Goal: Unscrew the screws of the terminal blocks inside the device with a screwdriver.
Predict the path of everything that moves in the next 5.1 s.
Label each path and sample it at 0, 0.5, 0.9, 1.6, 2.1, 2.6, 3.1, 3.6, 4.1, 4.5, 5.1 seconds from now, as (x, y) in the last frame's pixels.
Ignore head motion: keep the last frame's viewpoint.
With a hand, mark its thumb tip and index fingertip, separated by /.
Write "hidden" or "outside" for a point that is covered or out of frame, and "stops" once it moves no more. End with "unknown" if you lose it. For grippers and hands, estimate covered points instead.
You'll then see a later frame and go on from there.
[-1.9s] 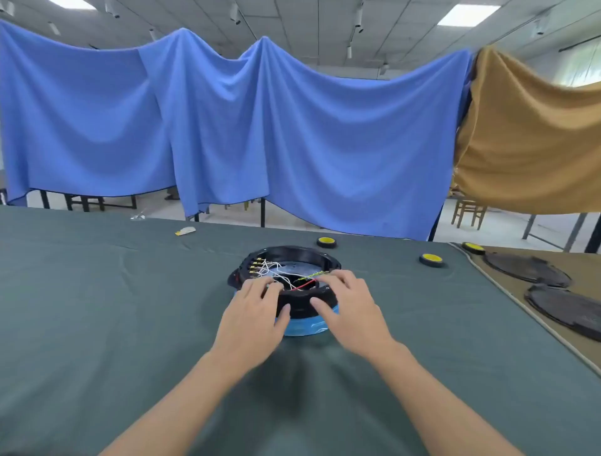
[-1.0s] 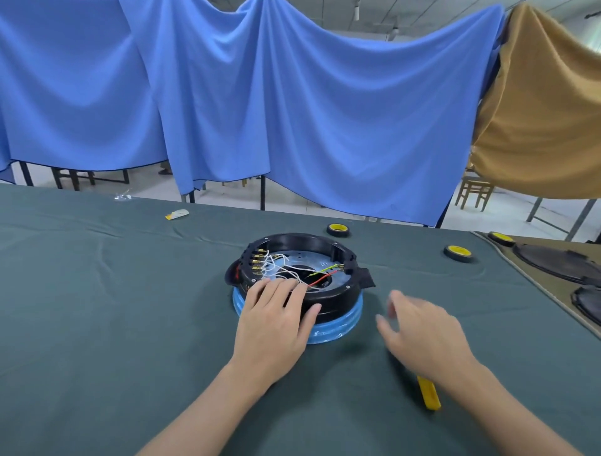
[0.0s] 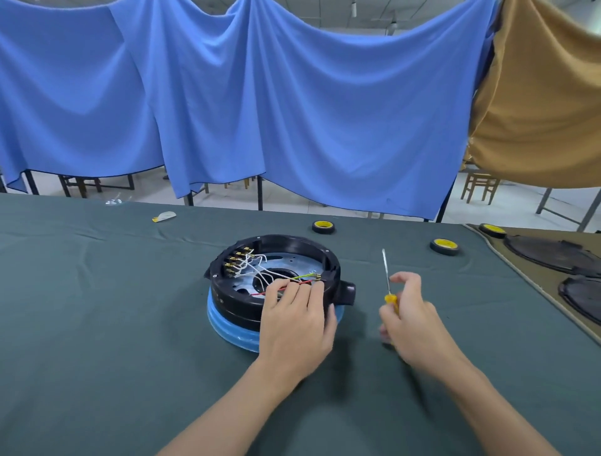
round black and blue device: (275, 290) (286, 295) (296, 300) (300, 299) (303, 305) (296, 306) (289, 308) (287, 302) (292, 298) stops
yellow-handled screwdriver: (391, 298) (366, 260) (366, 277) (377, 289) (391, 308) (376, 285) (371, 284) (373, 250) (382, 240) (378, 243) (374, 244)
left hand: (327, 301)/(315, 288) (301, 302)/(298, 306) (248, 284)/(226, 281) (331, 284)/(313, 264) (288, 289)/(289, 262) (355, 314)/(341, 293) (327, 315)/(323, 294) (353, 302)/(354, 281) (356, 308)/(359, 264) (362, 309)/(364, 260) (362, 308)/(365, 259)
right hand: (387, 303)/(388, 283) (347, 256)/(350, 251) (353, 275)/(343, 272) (360, 268)/(351, 277) (351, 292)/(365, 303) (355, 280)/(350, 278) (365, 288)/(360, 298) (363, 250)/(371, 243) (371, 220)/(391, 239) (371, 233)/(375, 245) (369, 241)/(363, 247)

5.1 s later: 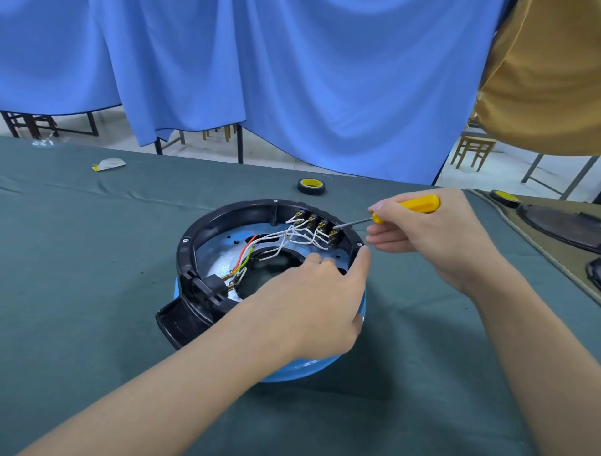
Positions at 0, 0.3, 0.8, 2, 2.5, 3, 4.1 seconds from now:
right hand: (377, 209)/(368, 217) (379, 210)/(370, 217) (383, 214)/(373, 219) (383, 195)/(377, 204) (384, 206)/(376, 217) (387, 211)/(376, 221) (369, 189)/(364, 209)

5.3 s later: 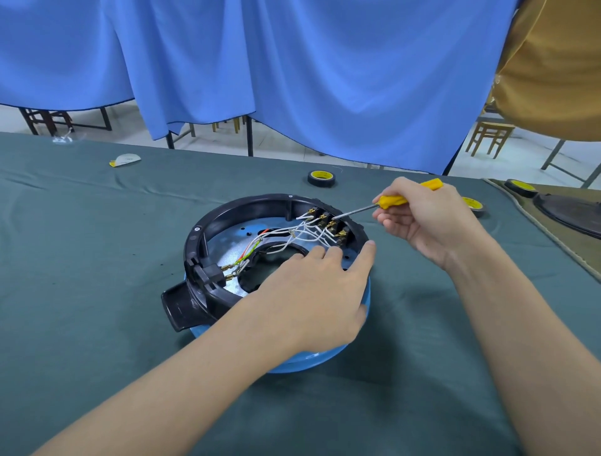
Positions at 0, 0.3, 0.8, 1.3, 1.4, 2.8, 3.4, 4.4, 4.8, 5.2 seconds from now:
yellow-handled screwdriver: (387, 201) (372, 200) (378, 201) (373, 202) (372, 202) (386, 205) (378, 211) (376, 202) (381, 199) (410, 169)
short white wire with brass terminals: (324, 236) (324, 236) (324, 236) (324, 236) (324, 236) (324, 236) (324, 236) (324, 236) (315, 253) (326, 214)
left hand: (368, 290)/(376, 223) (369, 292)/(375, 225) (368, 292)/(374, 226) (370, 292)/(376, 225) (368, 291)/(376, 224) (366, 290)/(374, 224) (366, 293)/(374, 227) (314, 255)/(297, 248) (318, 252)/(322, 248) (329, 208)/(324, 217)
right hand: (382, 193)/(373, 204) (366, 200)/(365, 216) (375, 194)/(366, 208) (370, 199)/(361, 214) (369, 199)/(361, 214) (382, 198)/(372, 210) (373, 205)/(365, 219) (371, 195)/(364, 209) (375, 191)/(368, 205) (403, 115)/(373, 164)

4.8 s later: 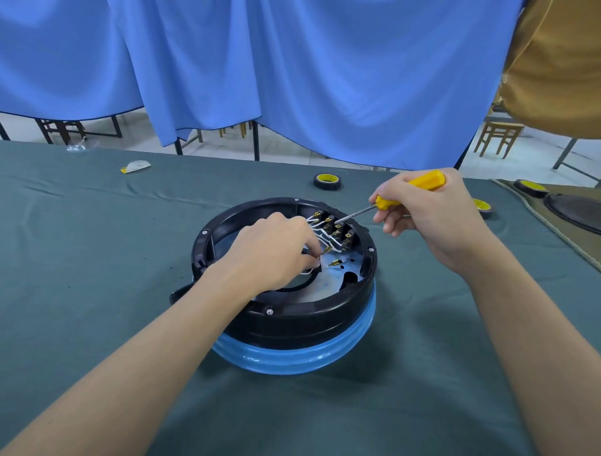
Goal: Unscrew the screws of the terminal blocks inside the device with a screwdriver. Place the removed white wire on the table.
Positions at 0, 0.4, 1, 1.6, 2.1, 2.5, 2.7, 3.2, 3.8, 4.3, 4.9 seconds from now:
yellow-handled screwdriver: (386, 201) (414, 171) (427, 205) (433, 239) (437, 224) (429, 186) (412, 187) (371, 202) (368, 204) (381, 201) (375, 206)
short white wire with brass terminals: (321, 255) (332, 217) (363, 220) (411, 267) stops
left hand: (325, 254)/(328, 250) (335, 211)/(330, 220) (345, 214)/(344, 203) (382, 263)/(345, 277) (381, 265)/(339, 283) (373, 265)/(348, 280) (373, 267)/(349, 278) (374, 269)/(339, 280) stops
right hand: (380, 194)/(374, 207) (406, 118)/(377, 167) (375, 203)/(376, 203) (431, 246)/(428, 245) (390, 213)/(392, 221) (447, 123)/(405, 165) (419, 141)/(403, 190) (370, 190)/(366, 209) (369, 195)/(369, 212) (382, 193)/(383, 205) (370, 191)/(369, 212)

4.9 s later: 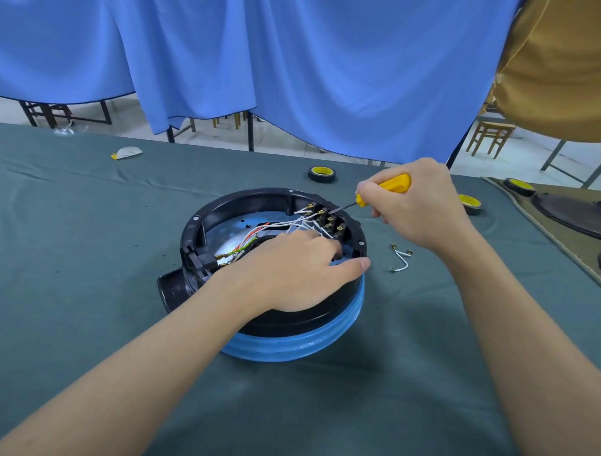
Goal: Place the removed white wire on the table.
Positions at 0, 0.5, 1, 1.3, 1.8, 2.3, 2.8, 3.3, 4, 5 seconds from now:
right hand: (365, 183)/(363, 203) (361, 187)/(357, 209) (372, 186)/(364, 202) (371, 181)/(366, 201) (374, 188)/(368, 204) (369, 185)/(367, 204) (375, 186)/(375, 201) (366, 181)/(364, 197) (375, 184)/(375, 200) (372, 178)/(366, 196)

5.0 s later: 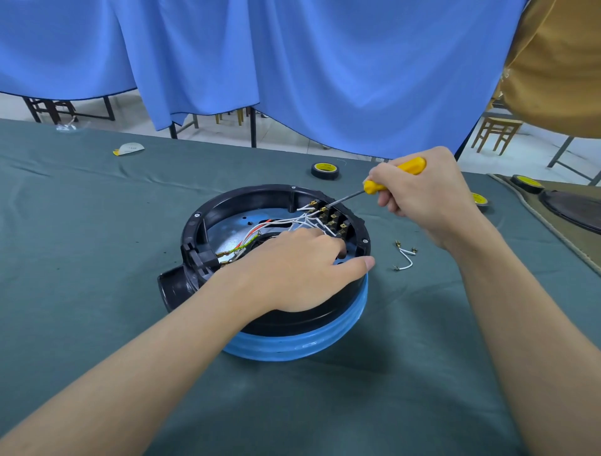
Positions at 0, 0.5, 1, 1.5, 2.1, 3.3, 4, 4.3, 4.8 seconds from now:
yellow-handled screwdriver: (374, 185) (372, 187) (382, 193) (380, 189) (372, 202) (377, 198) (375, 195) (370, 198) (373, 211)
right hand: (377, 174)/(370, 193) (374, 176)/(370, 197) (385, 185)/(387, 195) (386, 179)/(378, 196) (378, 196)/(382, 202) (385, 191)/(386, 203) (380, 185)/(375, 206) (373, 185)/(370, 209) (377, 204)/(390, 213)

